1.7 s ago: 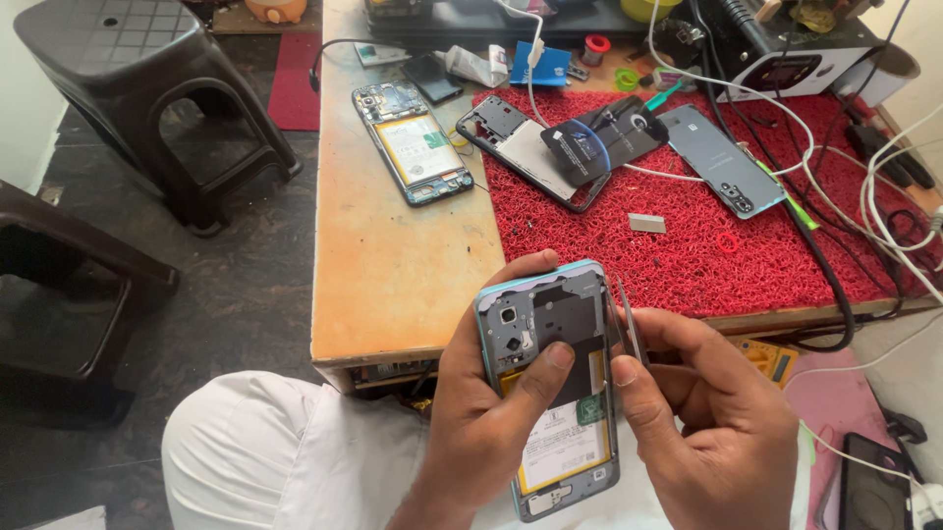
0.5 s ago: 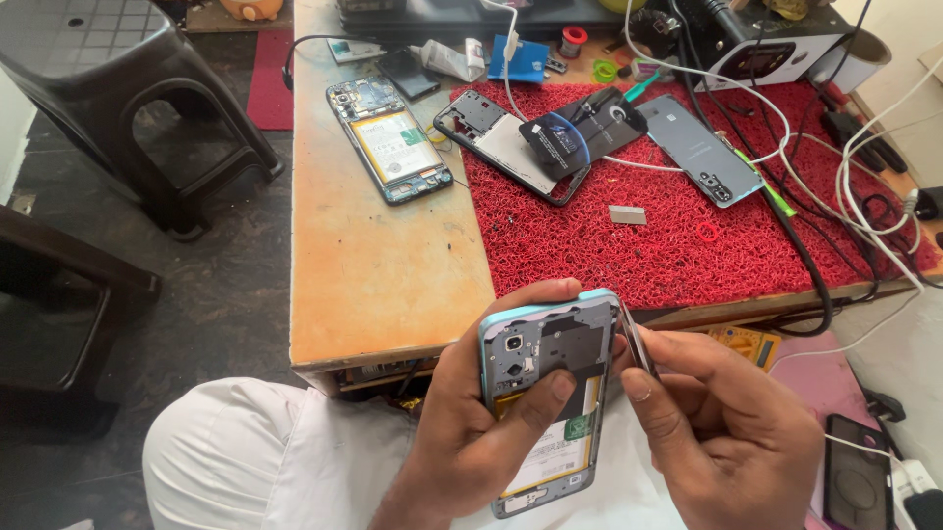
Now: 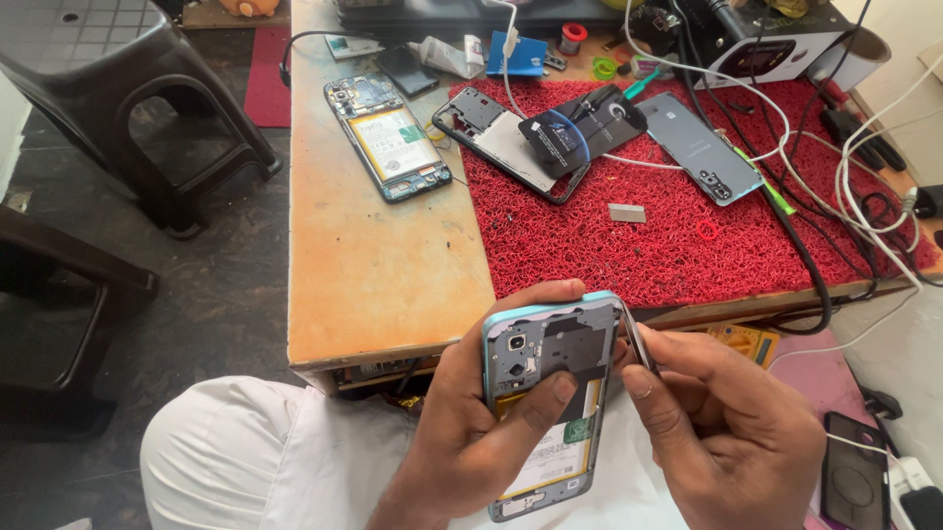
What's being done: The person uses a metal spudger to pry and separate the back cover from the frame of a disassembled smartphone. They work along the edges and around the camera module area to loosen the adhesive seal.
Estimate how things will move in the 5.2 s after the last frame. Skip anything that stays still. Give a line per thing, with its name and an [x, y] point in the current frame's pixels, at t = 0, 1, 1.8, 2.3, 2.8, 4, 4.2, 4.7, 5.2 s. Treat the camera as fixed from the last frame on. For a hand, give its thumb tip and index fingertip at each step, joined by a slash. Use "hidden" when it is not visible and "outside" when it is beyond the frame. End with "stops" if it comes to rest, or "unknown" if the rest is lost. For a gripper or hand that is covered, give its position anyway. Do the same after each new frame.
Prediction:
light blue smartphone with exposed battery: [547, 406] [553, 431] [557, 416] [570, 412] [558, 418] [604, 402] [601, 402] [604, 400] [600, 375]
metal tweezers (prying tool): [639, 344] [700, 344] [669, 362] [668, 358] [653, 347] [665, 350] [666, 349] [671, 342] [662, 326]
left hand: [573, 387]/[571, 293] [577, 399]/[580, 300] [587, 388]/[577, 295] [596, 389]/[591, 298] [582, 384]/[577, 298] [627, 384]/[607, 301] [624, 382]/[601, 299] [626, 385]/[609, 309] [617, 362]/[604, 292]
right hand: [635, 381]/[646, 333] [689, 349]/[696, 303] [659, 362]/[668, 324] [657, 360]/[671, 325] [664, 364]/[653, 337] [668, 383]/[690, 344] [662, 380]/[681, 345] [665, 368]/[681, 344] [672, 341]/[672, 318]

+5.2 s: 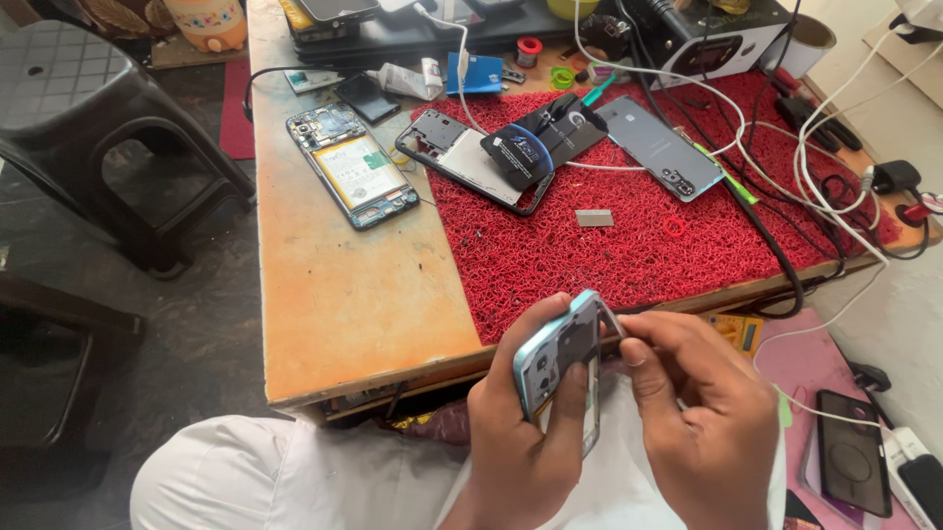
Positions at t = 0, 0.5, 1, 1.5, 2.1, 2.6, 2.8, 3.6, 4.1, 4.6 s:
light blue smartphone with exposed battery: [561, 386] [561, 380] [563, 381] [562, 365] [569, 387] [559, 401] [563, 397] [549, 407] [548, 410] [539, 418]
metal tweezers (prying tool): [619, 330] [614, 326] [613, 321] [601, 320] [616, 322] [628, 316] [629, 320] [629, 314] [627, 317] [624, 326]
left hand: [577, 371]/[558, 303] [581, 367]/[556, 299] [580, 366]/[555, 300] [577, 350]/[554, 292] [584, 348]/[567, 287] [577, 356]/[570, 291] [582, 357]/[576, 292] [569, 363]/[567, 298] [570, 368]/[570, 302] [567, 379]/[576, 315]
right hand: [629, 344]/[628, 321] [619, 342]/[620, 307] [622, 332]/[622, 310] [600, 334]/[608, 318] [609, 336]/[608, 314] [638, 331]/[634, 315] [630, 334]/[629, 312] [645, 325]/[636, 304] [638, 329]/[633, 309] [638, 338]/[629, 313]

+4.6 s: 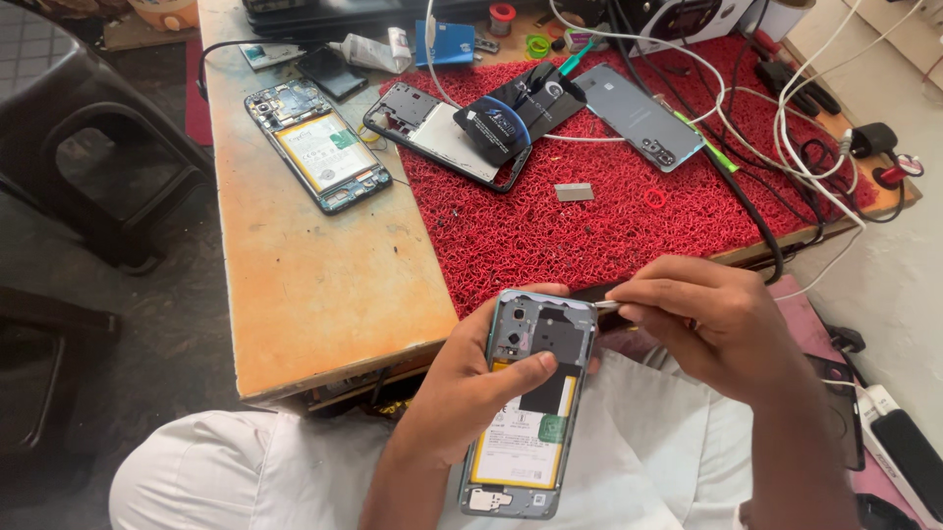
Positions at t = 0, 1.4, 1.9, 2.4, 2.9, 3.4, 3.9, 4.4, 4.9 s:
metal tweezers (prying tool): [613, 305] [622, 314] [625, 315] [631, 318] [636, 321] [643, 320] [651, 315] [654, 353] hidden
right hand: [628, 316]/[618, 291] [627, 328]/[624, 304] [619, 327]/[615, 304] [620, 331]/[616, 302] [616, 335]/[617, 306] [622, 337]/[623, 309] [630, 331]/[636, 304] [656, 339]/[650, 317] [677, 354]/[668, 339]

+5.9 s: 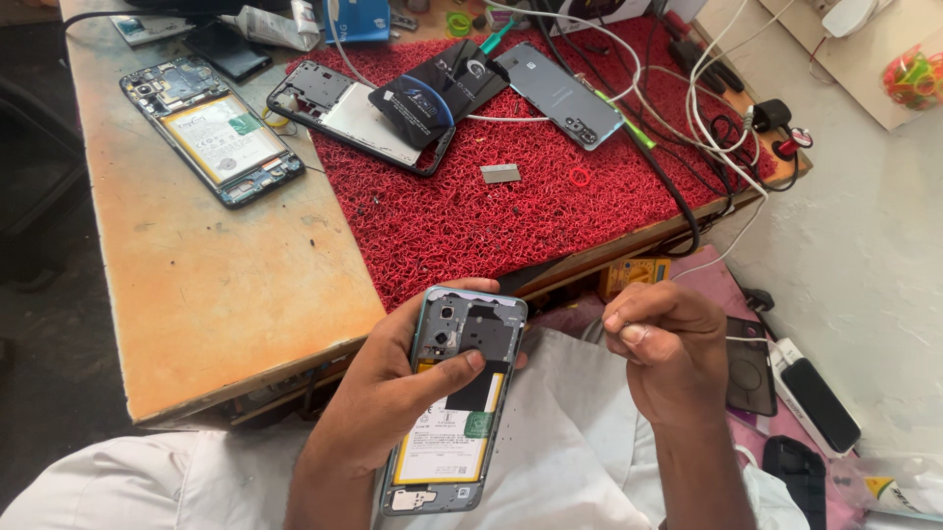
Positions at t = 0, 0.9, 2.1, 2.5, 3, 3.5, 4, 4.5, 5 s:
metal tweezers (prying tool): hidden hidden hidden hidden [589, 357] hidden hidden hidden [582, 382]
right hand: [634, 338]/[621, 321] [593, 303]/[586, 285] [623, 311]/[605, 302] [627, 309]/[609, 300] [629, 310]/[620, 301] [636, 304]/[619, 303] [629, 305]/[618, 298] [595, 301]/[586, 291] [559, 345]/[554, 343]

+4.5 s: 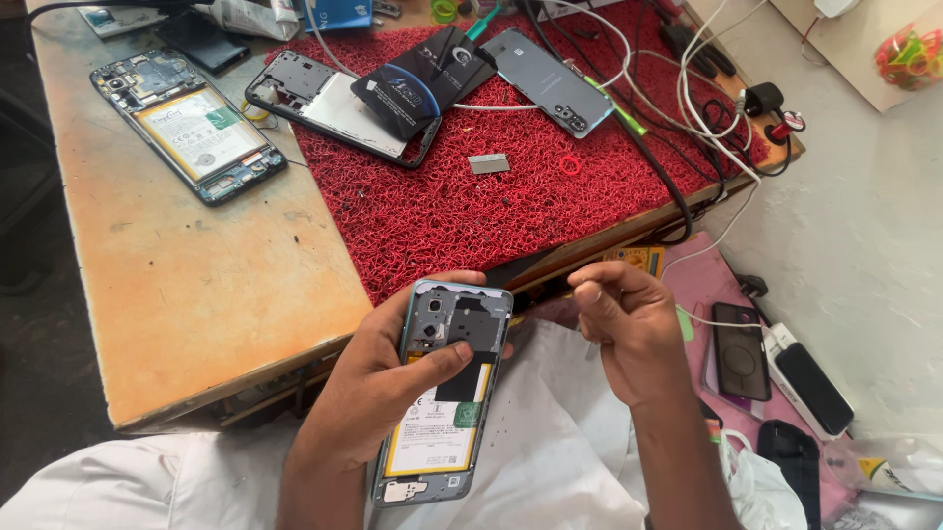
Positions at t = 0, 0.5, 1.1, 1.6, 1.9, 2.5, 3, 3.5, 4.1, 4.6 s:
light blue smartphone with exposed battery: [442, 392] [440, 387] [414, 400] [410, 407] [415, 403] [422, 409] [419, 412] [418, 420] [459, 425] [466, 417]
metal tweezers (prying tool): hidden [576, 372] [598, 316] [552, 320] [562, 324] [565, 328] [556, 327] [547, 332] [603, 352] [576, 344]
left hand: [474, 353]/[478, 285] [466, 350]/[469, 274] [431, 354]/[438, 271] [434, 366]/[440, 278] [446, 369]/[459, 288] [457, 380]/[476, 305] [454, 381]/[476, 305] [457, 389]/[482, 317] [495, 391]/[514, 307] [497, 384]/[510, 295]
right hand: [588, 290]/[578, 281] [552, 336]/[547, 333] [589, 340]/[597, 289] [540, 332]/[540, 296] [542, 334]/[540, 302] [545, 334]/[546, 303] [544, 334]/[542, 302] [537, 339]/[538, 312] [577, 360]/[583, 320] [578, 360]/[581, 331]

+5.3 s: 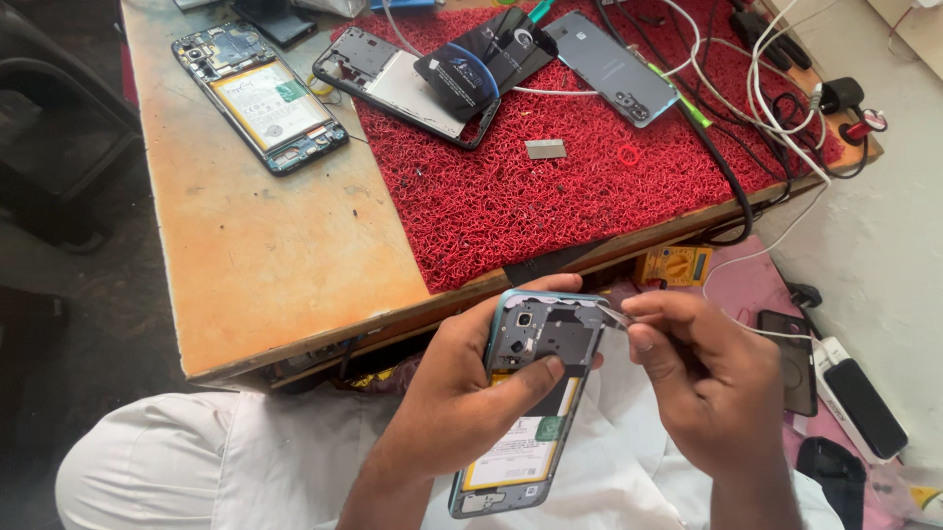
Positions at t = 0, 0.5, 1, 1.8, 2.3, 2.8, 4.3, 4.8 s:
light blue smartphone with exposed battery: [528, 403] [527, 398] [527, 396] [522, 395] [516, 402] [494, 423] [439, 224] [442, 216]
metal tweezers (prying tool): [622, 319] [614, 310] [608, 309] [612, 308] [626, 319] [612, 337] [548, 275] [550, 275]
left hand: [560, 368]/[572, 287] [554, 358]/[563, 278] [555, 355]/[565, 278] [551, 355]/[562, 281] [552, 367]/[565, 293] [536, 398]/[561, 302] [489, 253]/[532, 175] [495, 250]/[514, 180]
right hand: [633, 328]/[637, 305] [624, 322]/[633, 294] [617, 316]/[616, 299] [612, 320]/[617, 300] [621, 329]/[627, 310] [640, 342]/[632, 322] [559, 285]/[561, 266] [562, 284]/[566, 265]

